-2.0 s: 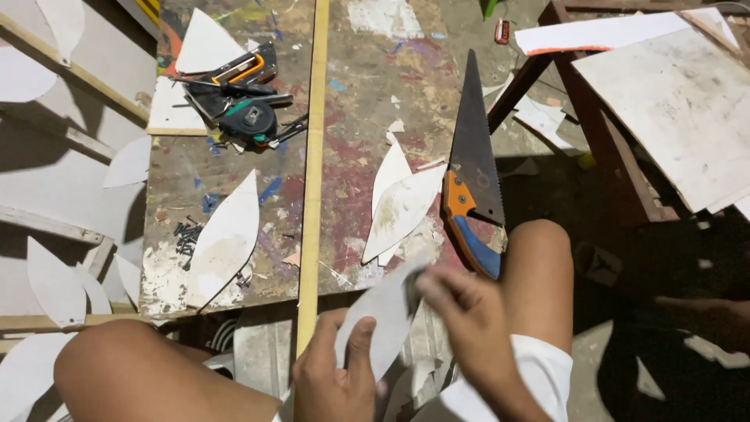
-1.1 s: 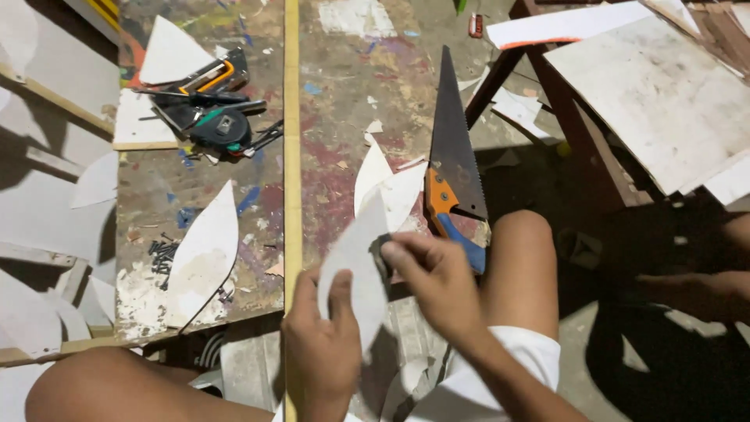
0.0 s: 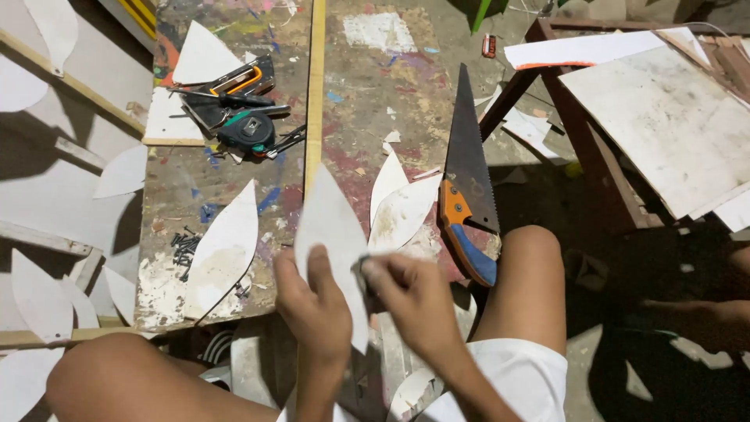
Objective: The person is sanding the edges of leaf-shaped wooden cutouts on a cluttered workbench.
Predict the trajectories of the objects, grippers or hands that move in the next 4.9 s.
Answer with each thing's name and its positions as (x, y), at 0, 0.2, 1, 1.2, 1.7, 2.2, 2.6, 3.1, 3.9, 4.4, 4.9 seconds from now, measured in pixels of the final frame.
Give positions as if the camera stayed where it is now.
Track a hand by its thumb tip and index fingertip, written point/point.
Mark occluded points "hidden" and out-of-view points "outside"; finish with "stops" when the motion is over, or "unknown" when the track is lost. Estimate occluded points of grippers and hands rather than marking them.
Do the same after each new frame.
white leaf-shaped cutout: (333, 252) (335, 240) (350, 274) (362, 290) (346, 263) (349, 266) (344, 253) (351, 260) (387, 282) (394, 288) (389, 295)
small dark folded sandpaper: (362, 270) (360, 293) (385, 309) (379, 326) (414, 292) (413, 295) (416, 295) (426, 288) (400, 275) (419, 252) (405, 253)
left hand: (314, 252)/(313, 258) (315, 238)/(312, 260) (341, 257)/(355, 250) (354, 268)/(361, 264) (365, 266)/(281, 226) (360, 322)/(187, 256) (370, 348)/(371, 263) (336, 300)/(342, 263) (394, 321)/(389, 318) (406, 330)/(403, 326) (395, 327)/(392, 327)
right hand: (366, 266)/(355, 276) (368, 278)/(362, 298) (406, 309)/(388, 294) (385, 332)/(384, 312) (421, 282)/(412, 281) (417, 286)/(408, 287) (422, 283)/(416, 281) (425, 284)/(417, 269) (405, 279)/(404, 284) (421, 253)/(428, 268) (408, 254)/(417, 272)

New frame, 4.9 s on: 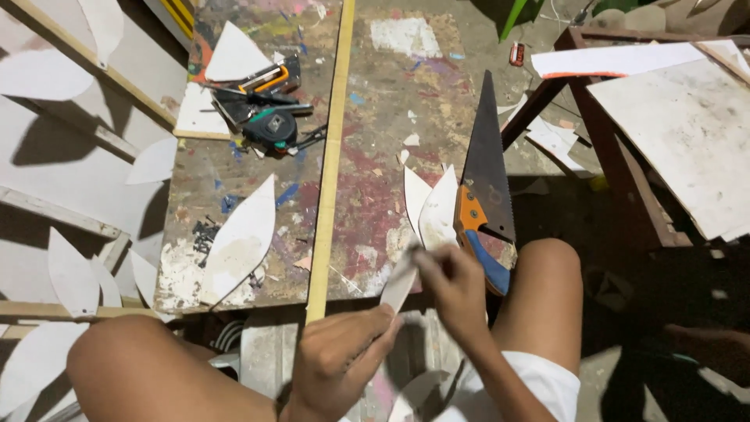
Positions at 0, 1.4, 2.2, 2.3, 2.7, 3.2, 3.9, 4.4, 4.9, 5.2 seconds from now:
white leaf-shaped cutout: (395, 293) (417, 219) (407, 202) stops
white leaf-shaped cutout with faint stain: (240, 240) (240, 240) (336, 264) (376, 297) (387, 305) (389, 305) (382, 314) (381, 309) (378, 322) (392, 339)
small dark folded sandpaper: (415, 254) (422, 320) (432, 321) (437, 316) (407, 297) (405, 261) (393, 270) (395, 248) (416, 254) (398, 261)
left hand: (399, 325)/(396, 325) (418, 279)/(423, 261) (328, 290)/(330, 283) (364, 324)/(371, 303) (372, 348)/(379, 311) (370, 359)/(381, 312) (373, 351)/(376, 314) (376, 350)/(371, 317) (373, 348)/(370, 323) (387, 358)/(397, 348)
right hand: (418, 256)/(426, 274) (410, 318)/(421, 335) (429, 318)/(431, 332) (436, 311)/(438, 326) (409, 296)/(406, 305) (405, 259)/(412, 277) (390, 268)/(399, 289) (396, 242)/(403, 259) (412, 249)/(409, 246) (427, 269)/(408, 246)

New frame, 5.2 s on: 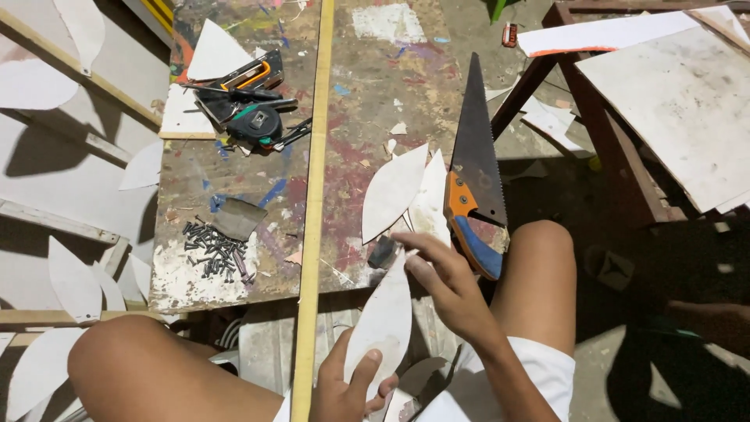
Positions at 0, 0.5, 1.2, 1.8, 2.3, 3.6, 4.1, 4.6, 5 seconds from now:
white leaf-shaped cutout with faint stain: (380, 328) (383, 341) (357, 331) (363, 340) (361, 342) (367, 342) (366, 345) (361, 344) (363, 339)
small dark folded sandpaper: (382, 252) (382, 252) (386, 253) (388, 269) (387, 279) (379, 268) (379, 254) (375, 272) (380, 284)
left hand: (377, 348)/(388, 337) (373, 361)/(376, 325) (353, 333)/(364, 365) (352, 341)/(346, 346) (353, 340)/(346, 350) (357, 341)/(367, 342) (355, 341)/(352, 344) (355, 340)/(372, 343) (354, 343)/(365, 342)
right hand: (410, 257)/(391, 236) (415, 239)/(415, 266) (398, 255)/(386, 253) (378, 268)/(381, 274) (377, 271)/(389, 283) (376, 257)/(390, 270) (373, 251)/(385, 261) (373, 259)/(386, 274) (371, 280)/(372, 290)

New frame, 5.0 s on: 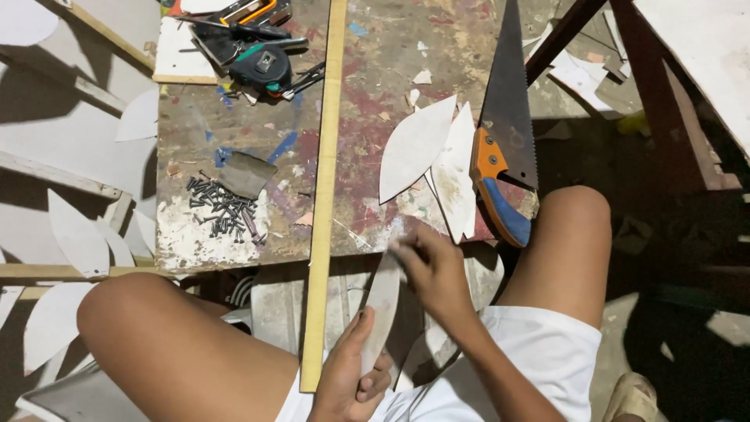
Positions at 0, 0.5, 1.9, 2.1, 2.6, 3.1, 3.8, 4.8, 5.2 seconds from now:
white leaf-shaped cutout with faint stain: (381, 305) (375, 305) (378, 302) (378, 301) (383, 301) (384, 283) (383, 281) (421, 176) (434, 171)
small dark folded sandpaper: (401, 247) (384, 282) (389, 326) (380, 375) (389, 259) (437, 238) (403, 266) (482, 234) (500, 228)
left hand: (369, 307)/(379, 305) (366, 306)/(378, 324) (393, 319)/(380, 333) (387, 330)/(380, 327) (374, 321)/(391, 336) (371, 306)/(382, 327) (367, 311)/(366, 341) (455, 247)/(409, 203) (468, 197)/(402, 142)
right hand: (391, 243)/(391, 254) (378, 278)/(378, 285) (397, 325)/(387, 334) (382, 382)/(375, 377) (387, 244)/(387, 254) (436, 233)/(436, 224) (394, 265)/(394, 261) (483, 223)/(485, 227) (496, 215)/(498, 215)

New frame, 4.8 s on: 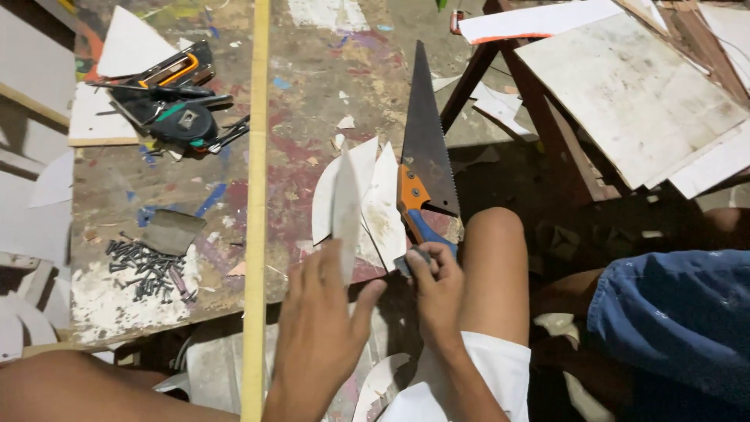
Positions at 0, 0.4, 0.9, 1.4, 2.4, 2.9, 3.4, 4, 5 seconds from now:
white leaf-shaped cutout: (330, 193) (346, 179) (351, 170) (358, 162) (356, 215) (309, 223) (287, 250) (302, 247) (355, 218)
white leaf-shaped cutout with faint stain: (345, 217) (362, 208) (379, 200) (382, 203) (373, 247) (347, 259) (345, 285) (352, 285) (380, 283)
leaf-shaped cutout with brown smudges: (382, 209) (382, 209) (390, 187) (392, 192) (365, 243) (333, 254) (315, 254) hidden (343, 291)
white leaf-shaped cutout: hidden hidden hidden hidden (348, 228) hidden hidden (290, 274) (320, 269)
small dark folded sandpaper: (412, 263) (427, 255) (414, 261) (412, 263) (393, 265) (363, 293) (365, 281) (374, 274) (401, 273)
left hand: (381, 280)/(338, 242) (397, 230)/(330, 185) (403, 210)/(334, 170) (393, 220)/(344, 193) (375, 267)/(365, 243) (311, 237)/(331, 236) (242, 258)/(310, 207) (271, 236)/(273, 236) (340, 268)/(337, 243)
right hand: (412, 253)/(414, 256) (421, 244)/(425, 243) (418, 259)/(415, 254) (416, 254)/(416, 259) (401, 257)/(401, 258) (371, 287)/(370, 288) (368, 271)/(366, 271) (375, 266)/(374, 264) (401, 266)/(393, 254)

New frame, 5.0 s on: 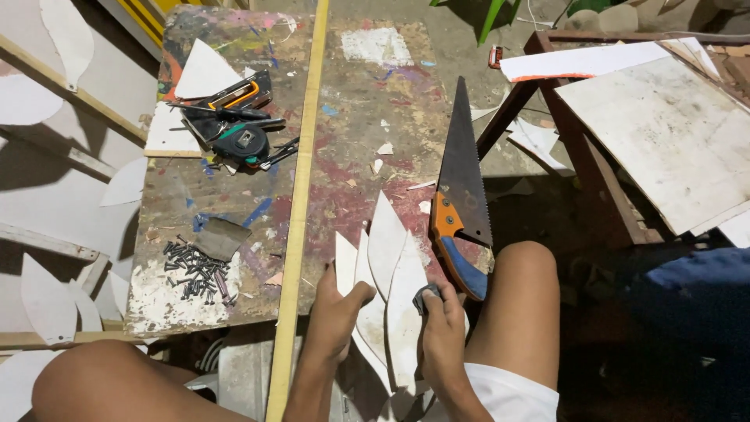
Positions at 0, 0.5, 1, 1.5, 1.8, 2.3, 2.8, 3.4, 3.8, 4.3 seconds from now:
white leaf-shaped cutout: (386, 240) (380, 161) stops
white leaf-shaped cutout with faint stain: (405, 307) (383, 206) stops
leaf-shaped cutout with brown smudges: (370, 311) (291, 331) (291, 329) (360, 292) (362, 293) (373, 295) (370, 312) (370, 318) (369, 318) (380, 308)
white leaf-shaped cutout: (349, 287) (263, 296) (260, 313) (212, 250) (202, 264) stops
small dark folded sandpaper: (427, 299) (407, 199) (427, 198) stops
long yellow wooden strip: (304, 178) (304, 178) (304, 178) (304, 178) (304, 178) (319, 188) (320, 190) (317, 191) (320, 190) (323, 191)
left hand: (370, 288)/(369, 263) (275, 291)/(261, 254) (256, 266)/(279, 247) (192, 233)/(138, 173) (237, 298)/(207, 268) (328, 380)/(328, 377) (317, 369)/(315, 352) (303, 368)/(277, 362) (311, 370)/(316, 368) (300, 372)/(328, 367)
right hand: (428, 292)/(421, 279) (405, 217)/(427, 187) (310, 340)/(311, 349) (350, 320)/(361, 320) (359, 316)/(364, 310) (359, 323)/(362, 304) (359, 339)/(362, 327) (357, 349)/(371, 346) (357, 348)/(371, 347) (373, 333)/(374, 327)

